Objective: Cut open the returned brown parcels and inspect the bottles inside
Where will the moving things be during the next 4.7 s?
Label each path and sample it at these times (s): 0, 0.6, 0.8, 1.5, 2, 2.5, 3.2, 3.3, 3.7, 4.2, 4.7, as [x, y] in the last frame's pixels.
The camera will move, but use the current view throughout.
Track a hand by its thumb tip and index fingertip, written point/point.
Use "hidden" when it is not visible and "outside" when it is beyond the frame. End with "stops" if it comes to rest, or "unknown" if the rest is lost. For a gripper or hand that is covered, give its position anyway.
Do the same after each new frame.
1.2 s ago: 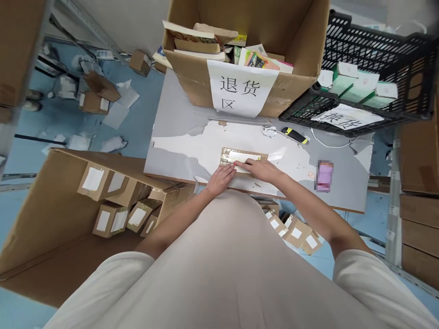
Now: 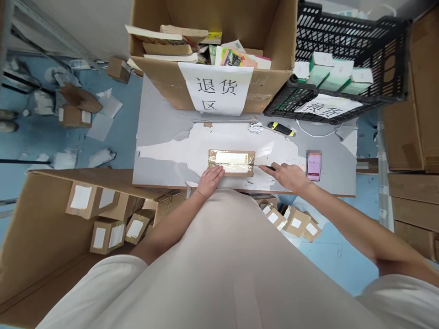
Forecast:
red and black utility knife: [272, 169] [267, 174] [267, 174] [261, 169] [264, 177] [248, 160] [260, 171] [266, 161] [269, 159] [257, 168] [255, 169]
left hand: [217, 177]/[226, 172] [234, 179]/[233, 149] [234, 178]/[233, 149] [236, 173]/[232, 147] [237, 174]/[232, 146] [222, 168]/[216, 154] [215, 144]/[213, 140] [212, 151]/[208, 152] [221, 163]/[214, 147] [235, 174]/[231, 141] [236, 173]/[230, 141]
right hand: [285, 175]/[264, 167] [268, 184]/[265, 169] [268, 184]/[266, 169] [267, 187]/[263, 168] [270, 188]/[265, 171] [244, 160]/[244, 155] [257, 169]/[258, 169] [262, 161]/[263, 160] [264, 164]/[268, 153] [258, 181]/[258, 162] [258, 188]/[258, 169]

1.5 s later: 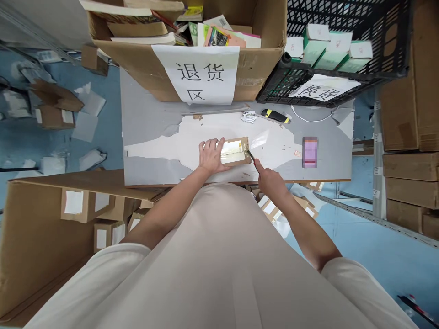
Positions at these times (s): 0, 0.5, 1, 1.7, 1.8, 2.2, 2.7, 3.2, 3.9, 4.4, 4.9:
red and black utility knife: [254, 162] [259, 168] [241, 151] [254, 162] [260, 152] [263, 150] [253, 161] [252, 163] [264, 170] [257, 157] [251, 147]
left hand: [231, 166]/[224, 139] [232, 167]/[224, 138] [216, 163]/[208, 148] [206, 137]/[203, 134] [203, 145]/[200, 147] [213, 157]/[205, 141] [230, 167]/[222, 133] [231, 167]/[222, 133] [231, 167]/[221, 133] [217, 169]/[200, 146] [204, 154]/[204, 162]
right hand: [263, 178]/[258, 159] [266, 180]/[261, 162] [238, 152]/[238, 147] [251, 161]/[253, 160] [256, 152]/[257, 151] [258, 155]/[263, 143] [254, 173]/[253, 154] [254, 180]/[253, 161] [262, 183]/[269, 164] [248, 165]/[252, 159] [245, 151]/[249, 153]

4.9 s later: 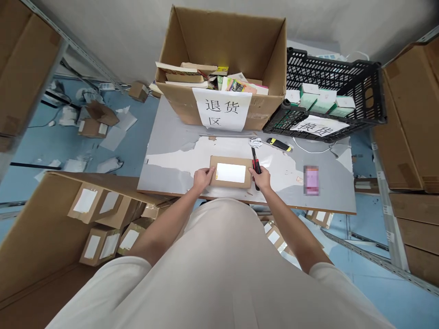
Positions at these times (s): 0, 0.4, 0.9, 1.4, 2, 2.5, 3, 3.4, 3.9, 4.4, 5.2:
red and black utility knife: [256, 167] [258, 177] [259, 176] [257, 162] [235, 167] [241, 169] [271, 175] [263, 176] [258, 174] [258, 180] [255, 180]
left hand: [213, 168]/[212, 176] [207, 179]/[210, 174] [214, 180]/[214, 180] [222, 179]/[221, 170] [221, 179]/[227, 177] [221, 179]/[226, 177] [221, 178]/[226, 177] [234, 183]/[231, 163] [237, 180]/[233, 155] [236, 181]/[233, 155] [214, 155]/[216, 156]
right hand: [250, 169]/[254, 172] [252, 180]/[253, 176] [251, 178]/[254, 178] [251, 166]/[254, 164] [240, 171]/[223, 165] [249, 173]/[235, 169] [281, 182]/[262, 174] [268, 185]/[264, 171] [262, 187]/[259, 172] [265, 196]/[260, 180] [256, 175]/[256, 176]

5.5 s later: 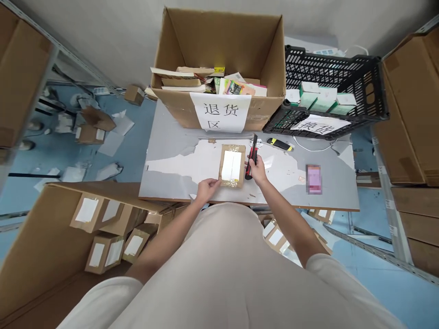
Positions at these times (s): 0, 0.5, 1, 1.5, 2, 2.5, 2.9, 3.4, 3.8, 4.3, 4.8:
red and black utility knife: [251, 159] [252, 185] [255, 159] [256, 171] [251, 165] [249, 179] [267, 186] [261, 175] [246, 182] stops
left hand: [219, 180]/[218, 183] [222, 156]/[219, 146] [208, 168]/[208, 170] [227, 180]/[222, 155] [231, 179]/[226, 154] [232, 179]/[226, 154] [232, 180]/[226, 155] [230, 192]/[227, 175] [228, 195]/[227, 176] [222, 191]/[222, 171] [211, 179]/[211, 157]
right hand: [251, 158]/[250, 156] [252, 185]/[250, 185] [255, 163]/[255, 164] [259, 182]/[260, 169] [259, 183]/[255, 169] [259, 194]/[254, 180] [269, 194]/[276, 180] [259, 179]/[265, 170] [236, 164]/[228, 157] [239, 149]/[236, 144] [238, 182]/[235, 178]

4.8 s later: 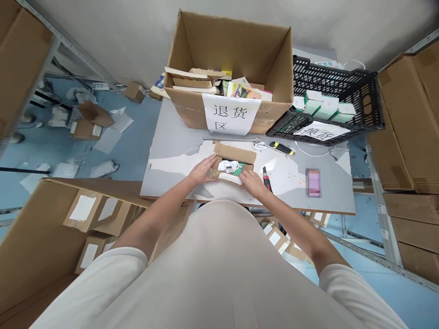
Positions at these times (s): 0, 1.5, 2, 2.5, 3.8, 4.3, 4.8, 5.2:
green and white product box: [235, 168] [235, 168] [235, 168] [235, 168] [235, 168] [234, 163] [231, 162] [226, 164]
crumpled white paper: [229, 166] [229, 166] [233, 162] [229, 163] [205, 166] [179, 174] stops
left hand: [216, 180]/[217, 158] [227, 182]/[214, 162] [230, 174]/[229, 161] [228, 171]/[232, 161] [200, 170]/[207, 165] [225, 181]/[225, 164] [228, 180]/[216, 156] [226, 178]/[212, 156]
right hand: [243, 183]/[240, 179] [252, 178]/[256, 169] [255, 167]/[252, 162] [282, 183]/[280, 180] [250, 166]/[248, 163] [250, 165]/[246, 165] [247, 165]/[243, 160] [246, 172]/[241, 158]

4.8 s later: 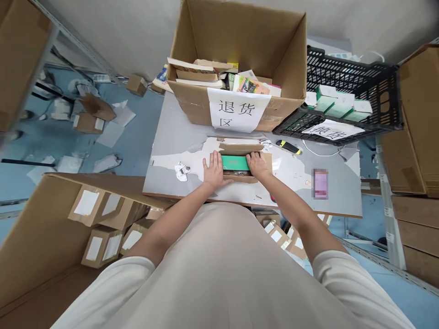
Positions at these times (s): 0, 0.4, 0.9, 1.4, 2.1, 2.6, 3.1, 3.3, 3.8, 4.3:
green and white product box: [237, 163] [235, 165] [236, 163] [256, 173] [254, 177] [239, 187] [244, 197] [240, 197] stops
left hand: [232, 180]/[220, 154] [230, 178]/[216, 154] [236, 180]/[224, 154] [246, 183]/[239, 155] [241, 180]/[232, 157] [246, 206]/[235, 179] [241, 205]/[241, 187] [241, 206]/[239, 185] [241, 208]/[237, 182] [240, 207]/[238, 181]
right hand: [251, 164]/[248, 159] [251, 173]/[246, 158] [236, 171]/[233, 154] [257, 194]/[258, 159] [266, 198]/[278, 157] [252, 201]/[246, 187] [250, 194]/[247, 185] [242, 206]/[240, 188] stops

